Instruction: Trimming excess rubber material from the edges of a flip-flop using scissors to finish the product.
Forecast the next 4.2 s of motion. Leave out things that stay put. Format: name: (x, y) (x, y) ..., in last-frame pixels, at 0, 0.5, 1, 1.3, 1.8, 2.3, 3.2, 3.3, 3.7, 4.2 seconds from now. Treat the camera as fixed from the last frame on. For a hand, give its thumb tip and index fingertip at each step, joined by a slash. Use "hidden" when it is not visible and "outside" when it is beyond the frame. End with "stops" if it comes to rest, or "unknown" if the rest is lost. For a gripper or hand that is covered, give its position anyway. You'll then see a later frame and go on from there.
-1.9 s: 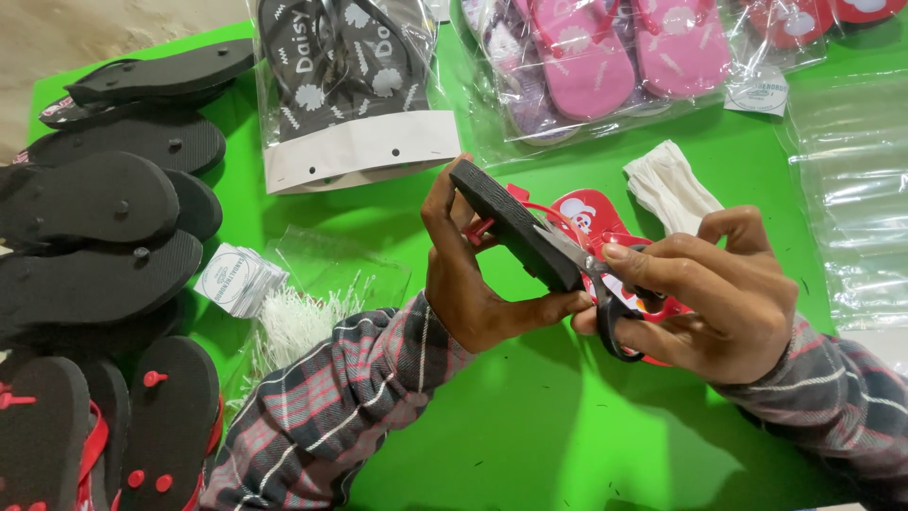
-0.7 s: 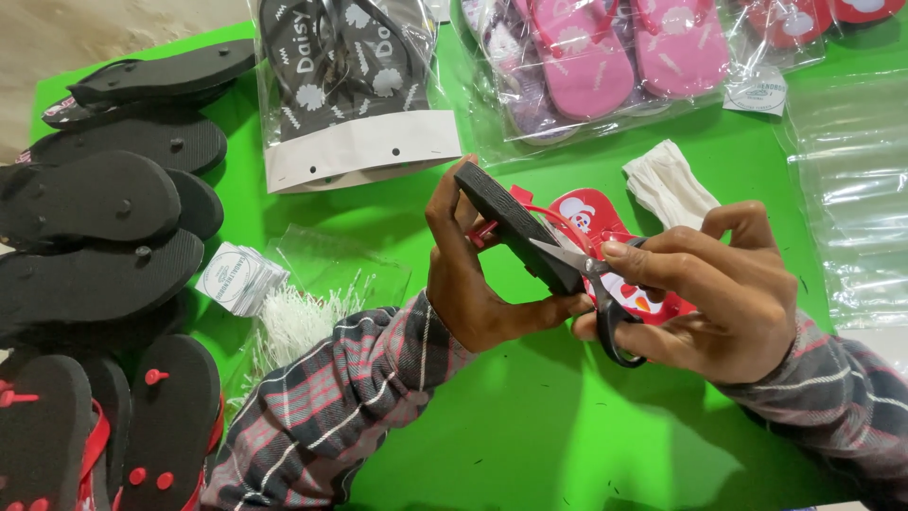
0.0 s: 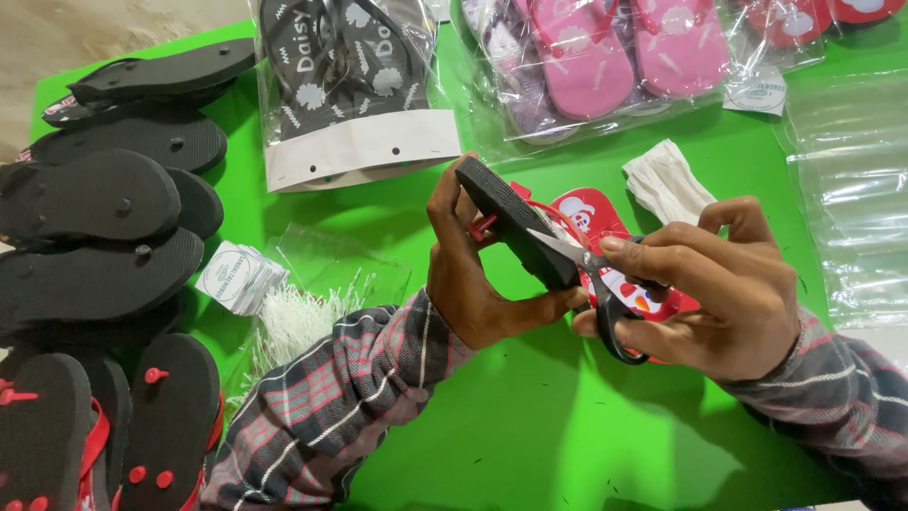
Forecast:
red cartoon flip-flop with black sole: (522, 226) (520, 226) (525, 230) (527, 235) (528, 235) (524, 236) (528, 242) stops
left hand: (580, 295)/(471, 164) (582, 293)/(474, 165) (587, 298)/(476, 165) (586, 299)/(479, 166) (585, 300)/(478, 168) (581, 295)/(474, 168) (573, 288)/(477, 179) (573, 285)/(477, 181) (570, 292)/(488, 189) (564, 290)/(489, 187)
right hand: (611, 319)/(612, 256) (605, 317)/(614, 260) (617, 329)/(614, 257) (612, 335)/(618, 260) (608, 327)/(618, 260) (602, 330)/(615, 261) (585, 339)/(608, 262) (590, 331)/(610, 261) (582, 342)/(611, 262) (593, 344)/(610, 269)

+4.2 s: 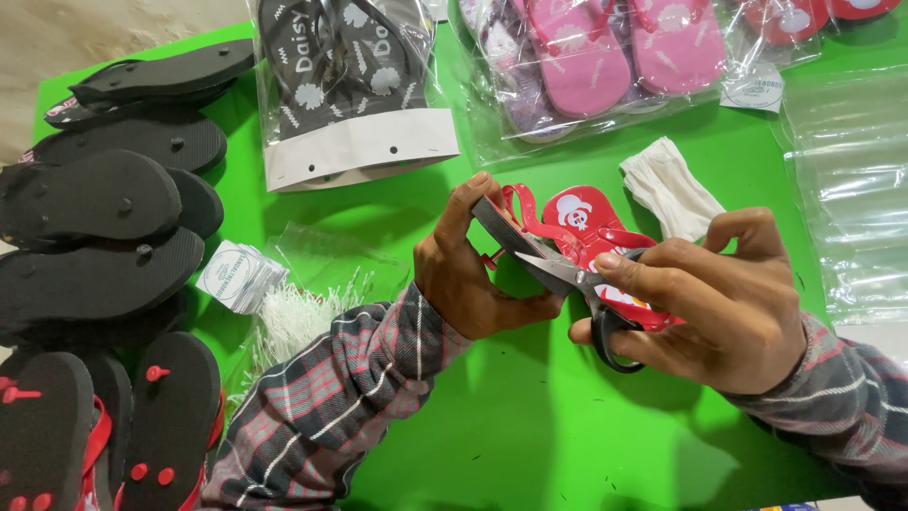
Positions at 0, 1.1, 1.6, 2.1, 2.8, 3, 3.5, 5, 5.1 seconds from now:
red cartoon flip-flop with black sole: (522, 241) (529, 248) (530, 250) (532, 249) (533, 248) (529, 243) (523, 238) (511, 225) (511, 224)
left hand: (560, 288)/(485, 186) (566, 303)/(503, 196) (565, 299)/(504, 201) (563, 296)/(508, 196) (560, 290)/(507, 201) (560, 284)/(505, 197) (556, 276)/(508, 200) (549, 238)/(498, 184) (551, 242)/(498, 183)

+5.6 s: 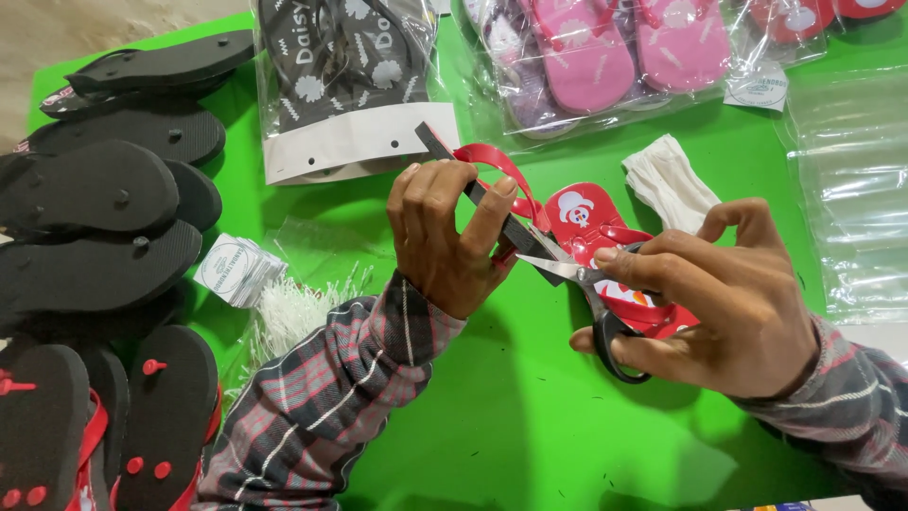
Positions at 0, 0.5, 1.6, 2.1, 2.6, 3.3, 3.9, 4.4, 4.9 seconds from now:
red cartoon flip-flop with black sole: (499, 207) (488, 199) (482, 192) (483, 188) (523, 204) (503, 196) (468, 173) (452, 165) (450, 161)
black-handled scissors: (586, 275) (586, 273) (583, 274) (586, 275) (649, 246) (591, 298) (590, 256) stops
left hand: (527, 217)/(502, 186) (512, 200)/(497, 188) (512, 192)/(505, 185) (506, 219)/(491, 174) (532, 226)/(486, 163) (540, 275)/(522, 182) (496, 237)/(493, 163) (501, 245)/(463, 155) (498, 240)/(450, 144)
right hand: (603, 345)/(612, 269) (602, 330)/(611, 269) (597, 337)/(611, 268) (596, 342)/(612, 269) (629, 257)/(672, 221) (600, 291)/(607, 271) (594, 300)/(622, 231) (576, 299)/(607, 239) (581, 294)/(605, 242)

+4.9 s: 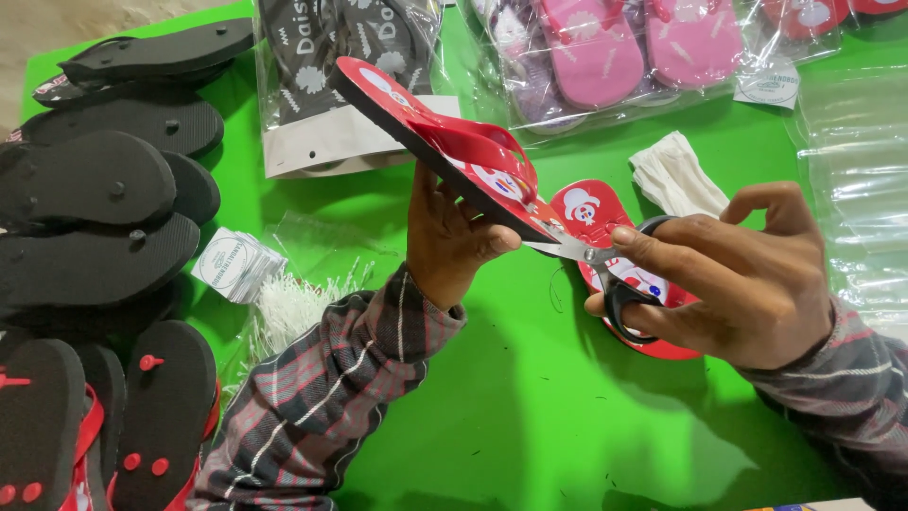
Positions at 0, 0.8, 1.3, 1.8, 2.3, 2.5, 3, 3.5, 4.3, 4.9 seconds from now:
red cartoon flip-flop with black sole: (457, 156) (466, 161) (469, 161) (471, 160) (466, 158) (471, 161) (466, 161) (469, 162) (480, 167) (482, 169)
left hand: (506, 238)/(456, 139) (519, 243)/(470, 148) (518, 238)/(474, 154) (529, 245)/(479, 157) (528, 243)/(478, 152) (539, 256)/(477, 153) (536, 253)/(476, 153) (542, 260)/(481, 159) (559, 270)/(490, 163) (569, 278)/(486, 161)
right hand: (591, 295)/(617, 242) (587, 298)/(617, 240) (586, 294)/(618, 245) (595, 314)/(614, 244) (590, 304)/(619, 252) (583, 312)/(616, 248) (588, 307)/(620, 255) (589, 307)/(618, 253) (590, 313)/(619, 249) (604, 303)/(617, 247)

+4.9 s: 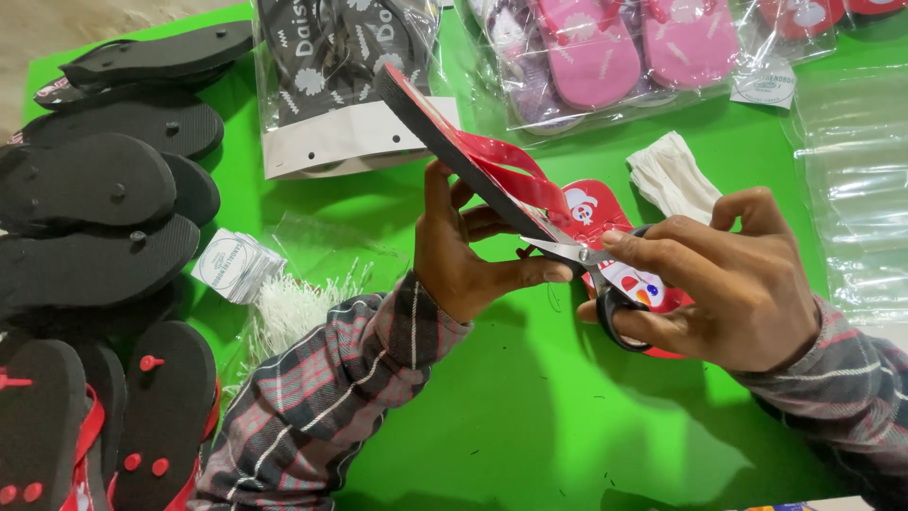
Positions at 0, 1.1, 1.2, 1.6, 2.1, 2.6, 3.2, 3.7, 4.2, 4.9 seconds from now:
red cartoon flip-flop with black sole: (480, 170) (480, 177) (481, 176) (490, 181) (494, 183) (498, 188) (502, 193) (507, 197) (508, 200) (514, 204)
left hand: (566, 278)/(484, 162) (566, 278)/(490, 168) (565, 278)/(491, 168) (572, 287)/(496, 173) (576, 288)/(500, 175) (578, 291)/(500, 181) (578, 294)/(504, 185) (581, 299)/(505, 192) (578, 299)/(505, 192) (584, 300)/(508, 184)
right hand: (601, 303)/(613, 247) (594, 303)/(613, 247) (594, 301)/(615, 251) (590, 294)/(614, 246) (598, 291)/(615, 246) (601, 290)/(612, 239) (610, 281)/(607, 239) (608, 283)/(607, 238) (609, 285)/(612, 243) (621, 281)/(618, 248)

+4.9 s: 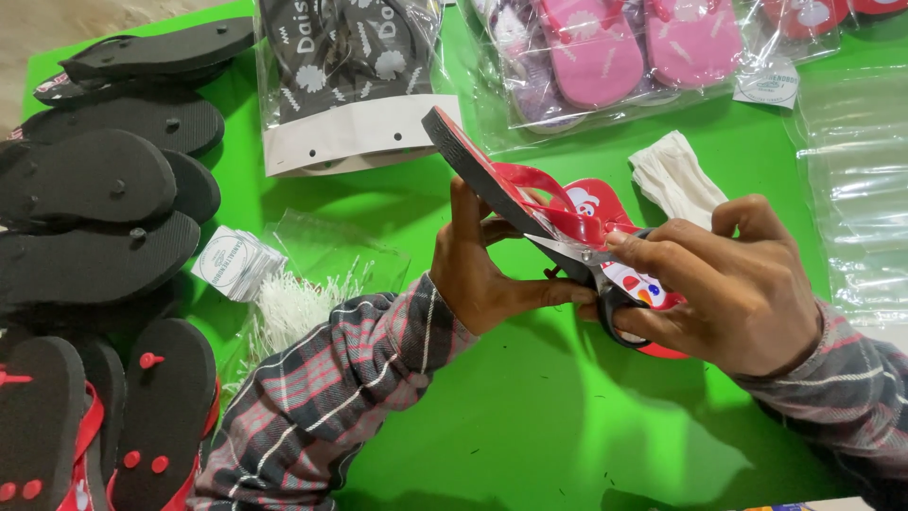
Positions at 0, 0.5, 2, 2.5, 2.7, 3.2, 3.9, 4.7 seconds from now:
red cartoon flip-flop with black sole: (515, 203) (514, 204) (523, 214) (486, 191) (478, 199) (493, 203) (516, 179) (518, 201)
black-handled scissors: (592, 258) (595, 262) (592, 262) (643, 253) (666, 225) (643, 197) (675, 186) (653, 202)
left hand: (585, 300)/(509, 182) (566, 278)/(525, 189) (577, 286)/(540, 200) (525, 239)/(523, 205) (459, 200)/(494, 179) (436, 252)/(497, 136) (494, 216)/(508, 179) (512, 235)/(518, 220)
right hand: (622, 280)/(620, 248) (605, 299)/(616, 239) (599, 298)/(626, 259) (635, 275)/(669, 227) (621, 266)/(680, 193) (628, 262)/(638, 195) (635, 243)/(670, 181) (619, 261)/(655, 185)

